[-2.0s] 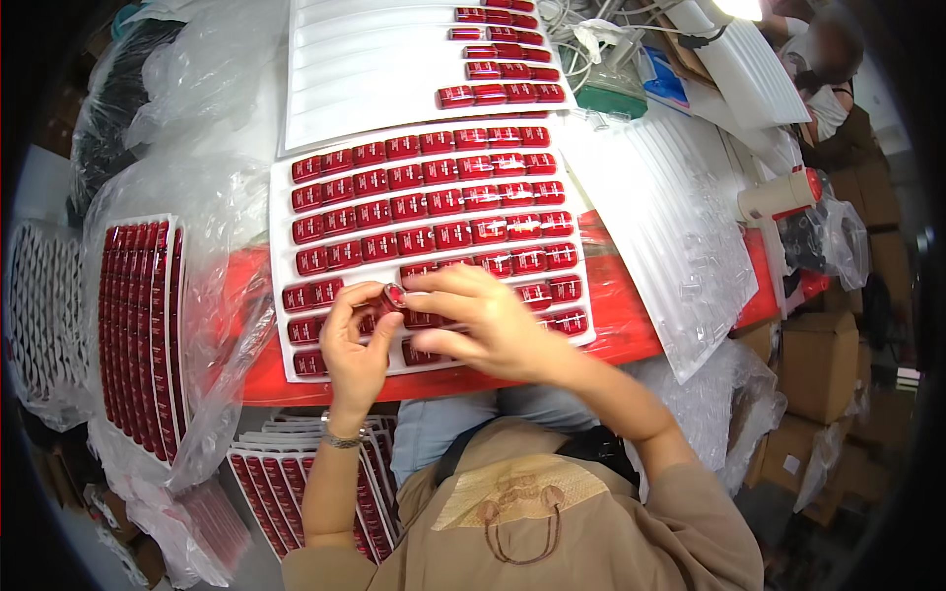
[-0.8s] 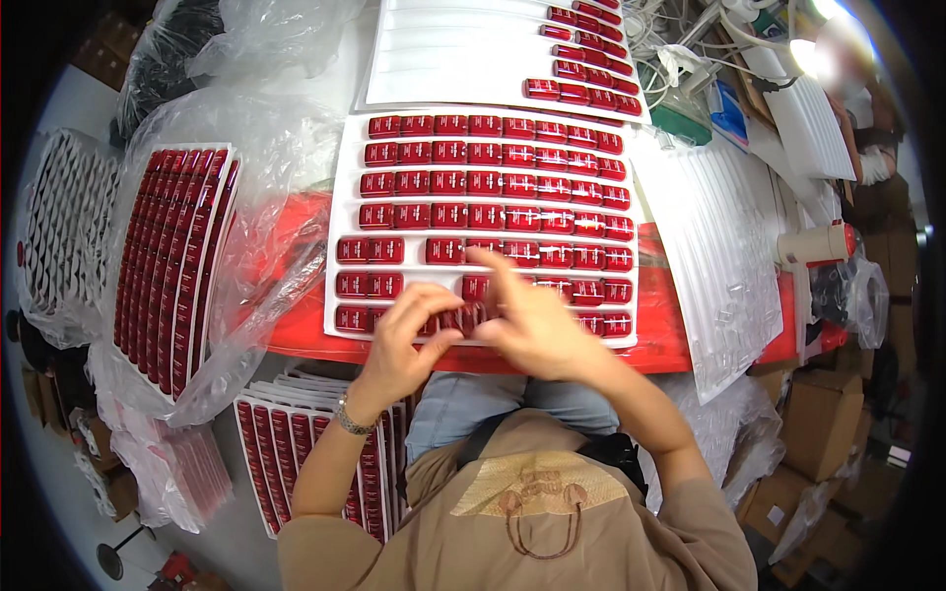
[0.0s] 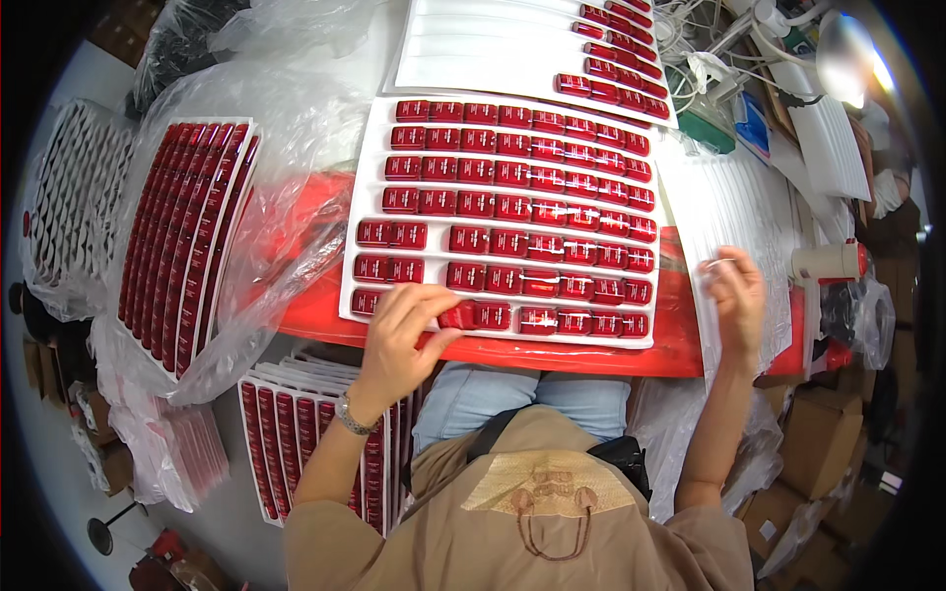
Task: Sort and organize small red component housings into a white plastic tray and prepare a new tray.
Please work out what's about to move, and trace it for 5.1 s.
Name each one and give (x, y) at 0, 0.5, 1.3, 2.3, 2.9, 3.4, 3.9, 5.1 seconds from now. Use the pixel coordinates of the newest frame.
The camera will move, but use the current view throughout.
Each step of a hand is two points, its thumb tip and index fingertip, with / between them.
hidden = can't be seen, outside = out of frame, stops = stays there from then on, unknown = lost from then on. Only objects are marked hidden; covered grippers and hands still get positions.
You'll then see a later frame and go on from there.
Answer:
red housing: (458, 315) (523, 393) (463, 312) stops
red housing: hidden (402, 306) (403, 308) (497, 357) (425, 310) stops
red housing: (408, 235) (408, 235) (408, 235) (408, 235) (410, 237) (524, 363) (431, 236) (431, 236)
left hand: (457, 332)/(455, 299) (516, 408)/(525, 372) (398, 326)/(395, 297) (487, 381)/(486, 338) (408, 249)/(402, 224) (518, 379)/(516, 340) (411, 255)/(409, 223) (365, 245)/(364, 218)
right hand: (720, 263)/(716, 245) (501, 424)/(511, 308) (779, 294)/(776, 292) (548, 380)/(535, 349) (632, 253)/(623, 246) (526, 361)/(527, 290) (735, 325)/(742, 314) (746, 311)/(761, 298)

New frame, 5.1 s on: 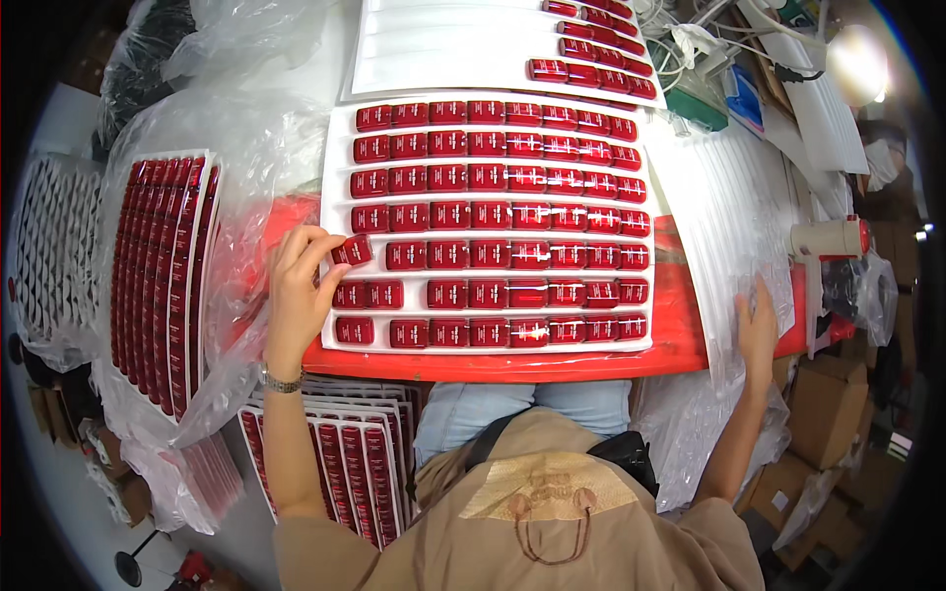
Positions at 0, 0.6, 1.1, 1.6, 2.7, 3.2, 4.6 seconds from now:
red housing: (384, 294) (382, 294) (448, 347) (406, 293) stops
left hand: (339, 269)/(334, 241) (382, 314)/(374, 279) (456, 370)/(435, 332) (355, 313)/(348, 284) (353, 305)/(339, 281) (375, 302)/(359, 276) unknown
right hand: (747, 295)/(762, 279) (698, 266)/(697, 240) (599, 370)/(605, 323) (746, 283)/(757, 268) (570, 268)/(577, 250) (549, 269)/(548, 237) (545, 273)/(550, 250)

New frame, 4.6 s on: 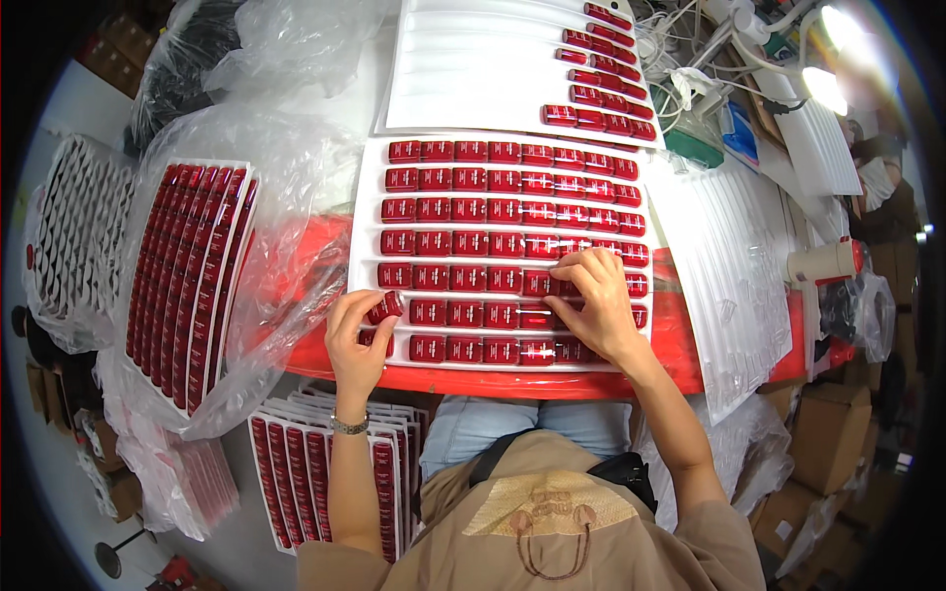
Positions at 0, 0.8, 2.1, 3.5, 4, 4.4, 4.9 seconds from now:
red housing: (541, 282) (555, 288) (606, 278) (613, 297) (619, 310) (615, 308) (611, 306)
red housing: (504, 279) (504, 279) (504, 279) (552, 291) stops
right hand: (553, 301)/(559, 278) (564, 304)/(570, 272) (617, 283)/(602, 244) (618, 290)/(600, 246) (620, 297)/(601, 253) (616, 299)/(600, 256) (611, 298)/(597, 259)

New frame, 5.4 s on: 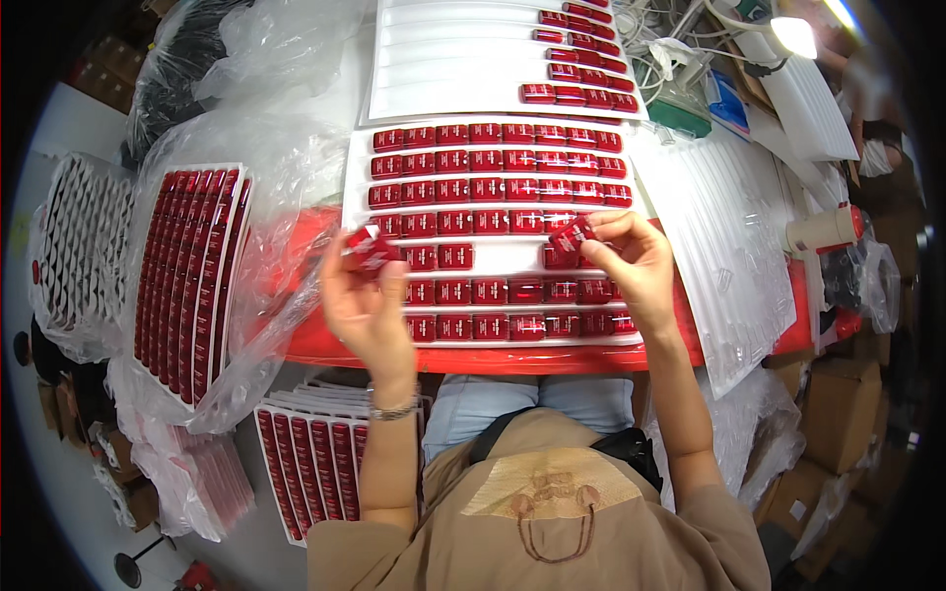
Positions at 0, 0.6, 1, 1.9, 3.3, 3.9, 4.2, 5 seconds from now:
red housing: (366, 328) (366, 328) (366, 328) (366, 328) (483, 388) (383, 328) stops
red housing: (571, 239) (541, 250) stops
red housing: (368, 251) (329, 265) (357, 266) (390, 256) stops
left hand: (395, 261)/(341, 229) (348, 273)/(327, 258) (371, 279)/(348, 258) (358, 294)/(354, 266) (494, 405)/(484, 373) (374, 336)/(367, 306) (371, 306)/(365, 288) (394, 257)/(368, 244)
right hand: (586, 246)/(596, 234) (525, 274)/(535, 269) (739, 261)/(745, 253) (721, 270)/(729, 260) (486, 399)/(476, 340) (734, 245)/(737, 236) (749, 253)/(753, 240) (715, 234)/(715, 221)

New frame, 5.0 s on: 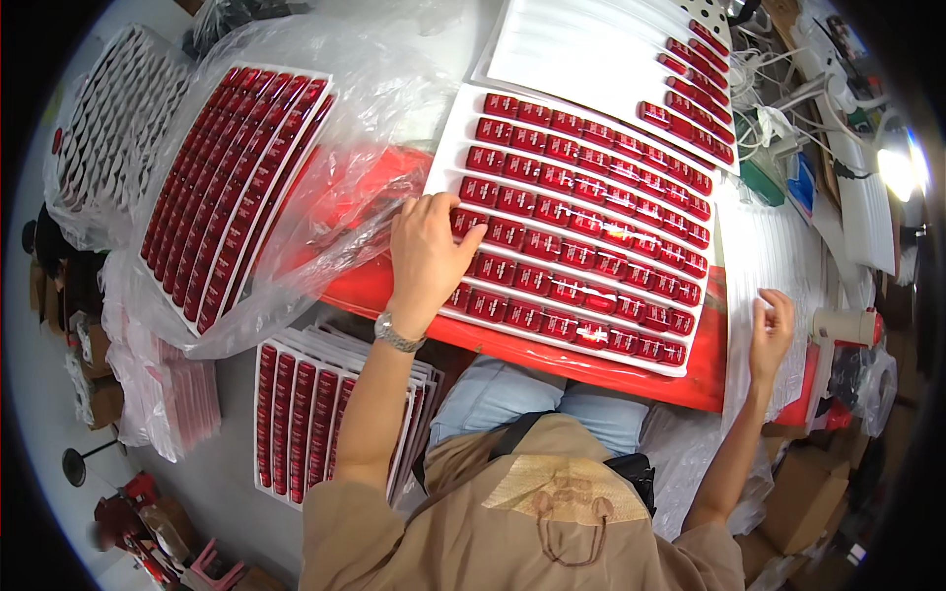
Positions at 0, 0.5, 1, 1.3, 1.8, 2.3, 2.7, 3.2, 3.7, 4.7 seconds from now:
white tray full of red housings: (228, 189) (240, 188) (224, 196) (224, 189) (343, 104) (591, 234) (606, 243) stops
left hand: (480, 227)/(456, 205) (158, 244)/(158, 252) (142, 255)/(149, 258) (130, 250)/(141, 251) (138, 93)/(164, 82) (494, 67)/(490, 70) (531, 121)/(527, 102) outside/(829, 420) (730, 497)/(807, 344) (718, 272)/(728, 242)
right hand: (763, 304)/(766, 293) (472, 179)/(457, 164) (295, 91)/(322, 93) (297, 85)/(313, 84) (576, 32)/(567, 32) (696, 340)/(706, 321) (705, 338)/(706, 312) (696, 337)/(692, 314) (711, 351)/(724, 327) (724, 272)/(737, 232)

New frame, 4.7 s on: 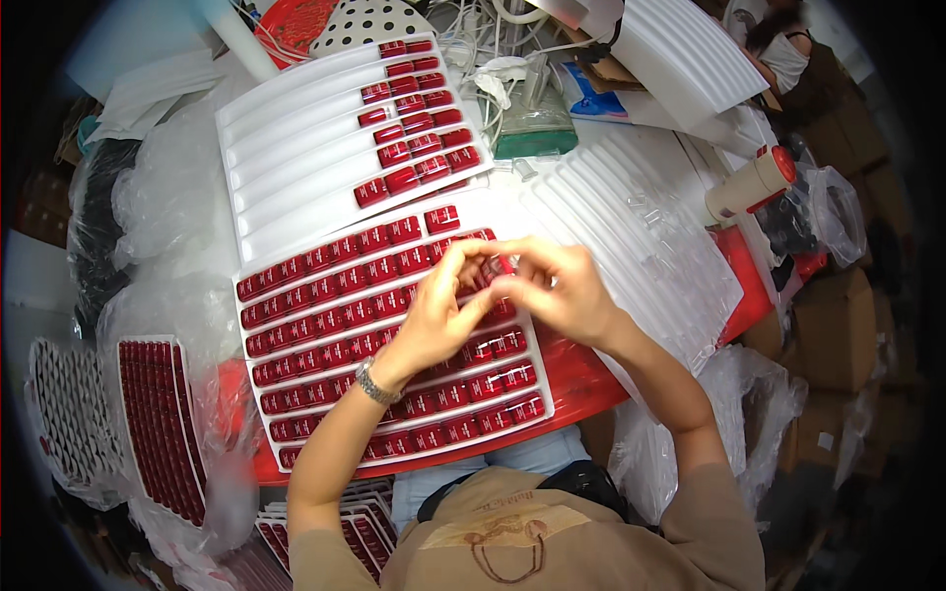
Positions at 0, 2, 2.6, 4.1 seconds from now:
red housing: (497, 270) (353, 145) (366, 165) (366, 165)
red housing: hidden (499, 278) (499, 278) (502, 337)
left hand: (497, 294)/(492, 255) (367, 175)/(344, 131) (385, 96)/(350, 109) (533, 342)/(515, 305)
right hand: (504, 290)/(489, 241) (691, 235)/(683, 235) (682, 240)/(686, 229) (536, 314)/(548, 314)

